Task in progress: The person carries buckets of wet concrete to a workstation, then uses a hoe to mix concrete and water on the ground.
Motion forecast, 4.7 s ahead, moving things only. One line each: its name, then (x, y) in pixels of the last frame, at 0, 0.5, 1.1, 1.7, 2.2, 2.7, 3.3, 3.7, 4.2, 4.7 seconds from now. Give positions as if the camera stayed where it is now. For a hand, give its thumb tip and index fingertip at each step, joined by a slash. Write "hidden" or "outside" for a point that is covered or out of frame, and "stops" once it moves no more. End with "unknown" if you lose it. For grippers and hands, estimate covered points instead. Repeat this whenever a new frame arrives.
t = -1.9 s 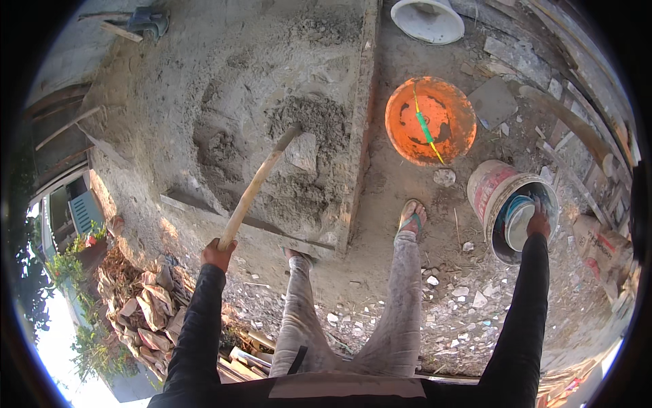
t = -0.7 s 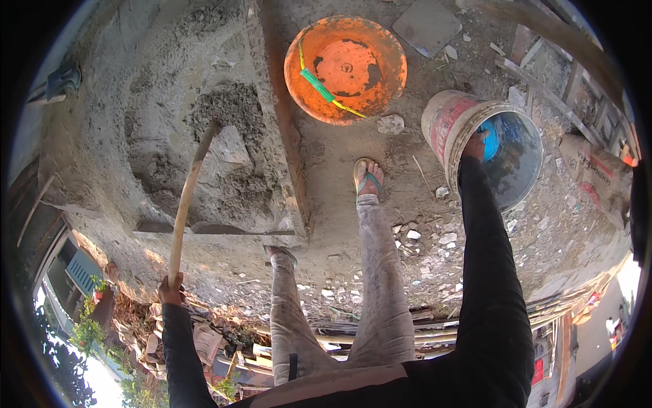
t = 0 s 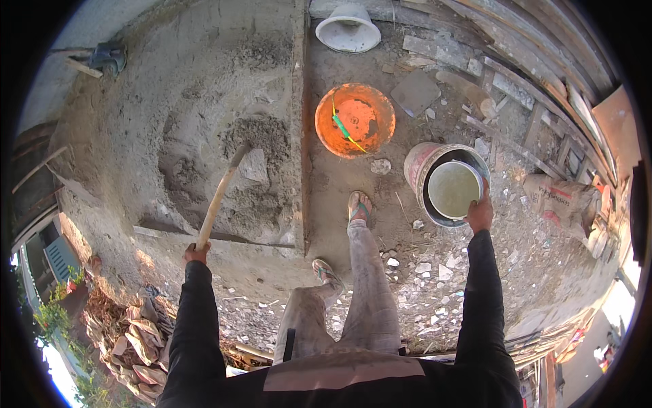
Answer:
wooden-handled hoe: (223, 186) (206, 209) (202, 212) (197, 221) (210, 196) (228, 158) (228, 154) (174, 120) outside (193, 43)
small blue and white pail: (454, 190) (391, 175) (332, 60) (417, 187) (443, 186) hidden hidden hidden hidden hidden
left hand: (208, 242)/(201, 245) (209, 231)/(205, 234) (209, 231)/(208, 231) (208, 230)/(204, 232) (216, 230)/(211, 236) (251, 201)/(247, 206) (251, 178)/(256, 186) (185, 93)/(196, 105) outside (194, 48)/(196, 52)
right hand: (478, 202)/(485, 180) (385, 138)/(388, 134) (253, 65)/(263, 55) (469, 165)/(468, 162) (442, 205)/(451, 202) outside outside (178, 13)/(188, 12) (189, 2)/outside (197, 41)/(199, 40)

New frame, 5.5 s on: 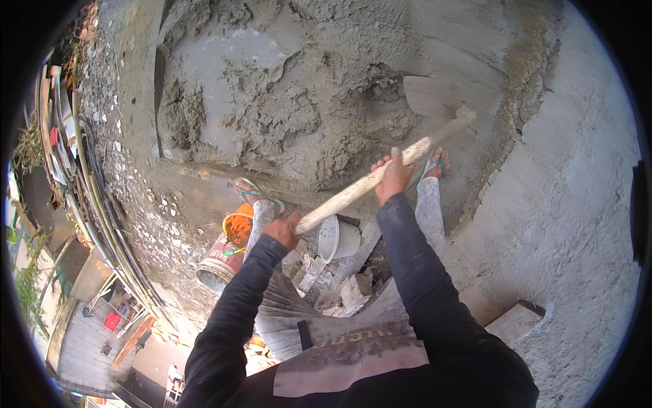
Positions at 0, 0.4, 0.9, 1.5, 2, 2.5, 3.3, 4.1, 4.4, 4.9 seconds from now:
wooden-handled hoe: (385, 171) (405, 167) (279, 194) (430, 189) (275, 223) (384, 211) (263, 217) (397, 193) (361, 211) (270, 188)
left hand: (294, 231)/(293, 222) (349, 194)/(351, 188) (209, 257)/(208, 246) (366, 224)/(368, 220) (205, 265)/(207, 256) (327, 259)/(327, 250) (182, 263)/(185, 258) (370, 260)/(369, 253) (317, 265)/(318, 257) (218, 246)/(218, 235)
right hand: (391, 149)/(392, 154) (428, 142)/(426, 143) (291, 173)/(294, 175) (443, 165)/(440, 168) (292, 196)/(292, 200) (400, 182)/(398, 186) (271, 201)/(273, 204) (400, 178)/(410, 180) (369, 199)/(370, 201) (281, 173)/(283, 176)

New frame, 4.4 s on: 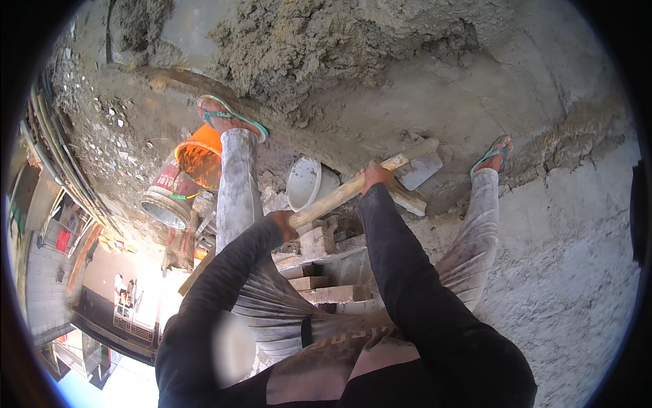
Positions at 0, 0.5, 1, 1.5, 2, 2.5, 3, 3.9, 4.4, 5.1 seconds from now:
wooden-handled hoe: (362, 181) (256, 133) (376, 159) (572, 94) (497, 64) (430, 46) (530, 108) (533, 126) (445, 93) (313, 129)
left hand: (295, 236)/(295, 223) (169, 218)/(169, 198) (200, 259)/(192, 224) (518, 99)/(512, 80) (159, 138)/(186, 91) (143, 238)/(128, 219) (470, 100)/(471, 89) (373, 208)/(373, 182) (401, 194)/(395, 172) (214, 304)/(212, 278)
right hand: (373, 165)/(372, 166) (276, 108)/(276, 111) (385, 123)/(384, 131) (572, 77)/(570, 76) (502, 41)/(496, 45) (411, 19)/(417, 34) (536, 91)/(531, 89) (539, 90)/(528, 94) (462, 66)/(461, 68) (282, 128)/(297, 125)

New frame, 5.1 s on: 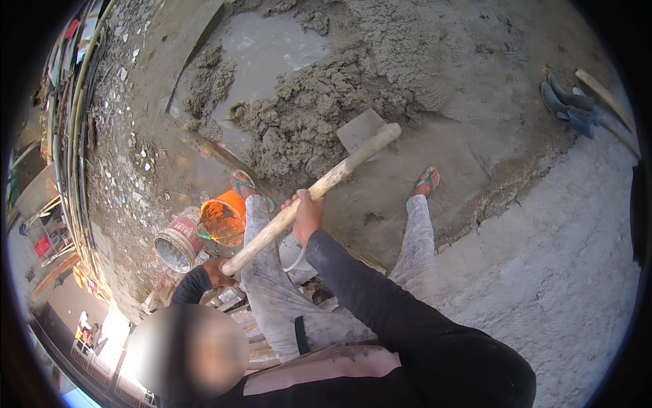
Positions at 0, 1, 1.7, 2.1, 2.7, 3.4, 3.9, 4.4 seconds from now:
wooden-handled hoe: (315, 193) (515, 153) (433, 98) (307, 72) (518, 139) (322, 125) (499, 106) (451, 58)
left hand: (240, 287)/(241, 273) (477, 188)/(475, 177) (371, 118)/(372, 105) (195, 148)/(196, 137) (485, 150)/(484, 148) (221, 188)/(222, 183) (459, 155)/(457, 147) (418, 70)/(416, 67)
right hand: (304, 190)/(308, 191) (516, 137)/(515, 139) (436, 88)/(438, 89) (320, 56)/(320, 61) (516, 125)/(515, 127) (336, 107)/(334, 112) (501, 86)/(499, 93) (454, 57)/(453, 59)

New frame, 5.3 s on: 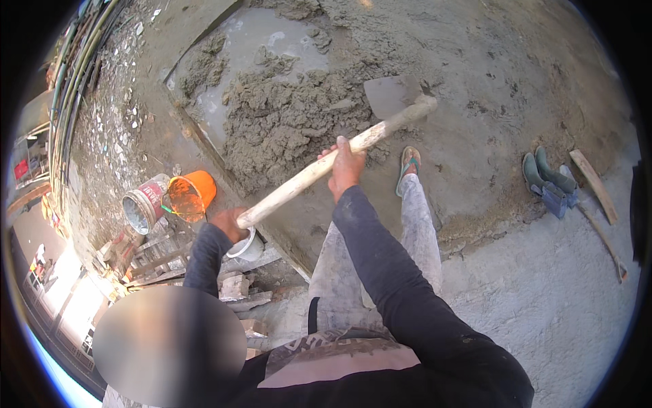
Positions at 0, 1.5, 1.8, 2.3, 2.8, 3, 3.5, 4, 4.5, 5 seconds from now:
wooden-handled hoe: (341, 153) (357, 155) (483, 112) (459, 64) (371, 68) (288, 58) (477, 109) (388, 100) (259, 119) (452, 123)
left hand: (253, 235)/(254, 220) (287, 254)/(274, 232) (448, 186)/(438, 175) (419, 81)/(413, 74) (272, 112)/(273, 98) (181, 143)/(182, 126) (417, 147)/(416, 138) (317, 124)/(321, 116) (176, 201)/(177, 190) (439, 174)/(431, 168)
right hand: (343, 140)/(349, 142) (348, 141)/(350, 143) (479, 103)/(479, 106) (464, 60)/(462, 64) (373, 62)/(373, 64) (286, 51)/(291, 58) (474, 96)/(473, 98) (398, 90)/(396, 93) (266, 107)/(268, 111) (458, 111)/(459, 114)

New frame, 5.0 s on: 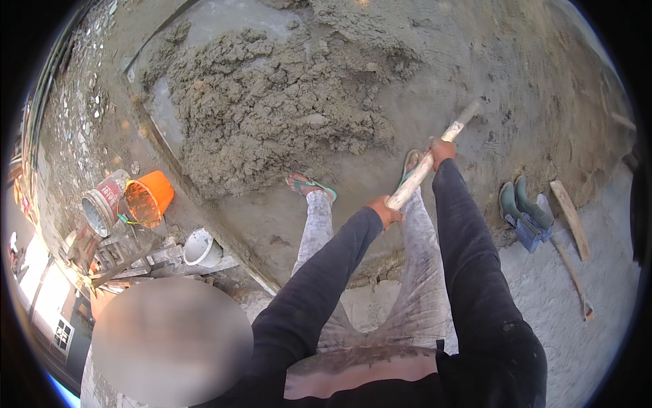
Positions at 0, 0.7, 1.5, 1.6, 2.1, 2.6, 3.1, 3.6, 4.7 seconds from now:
wooden-handled hoe: (433, 156) (221, 200) (448, 37) (404, 30) (290, 3) (458, 1) outside (371, 13) (276, 102)
left hand: (410, 218)/(402, 207) (144, 329)/(134, 308) (400, 49)/(400, 43) (337, 46)/(342, 40) (108, 98)/(113, 77) (425, 39)/(417, 32) (255, 50)/(261, 40) (294, 178)/(274, 172) (221, 315)/(209, 274)
right hand: (441, 139)/(442, 142) (203, 196)/(208, 198) (453, 36)/(450, 39) (410, 28)/(408, 35) (290, 1)/(291, 8) outside outside (340, 15)/(358, 20) (240, 121)/(261, 125)

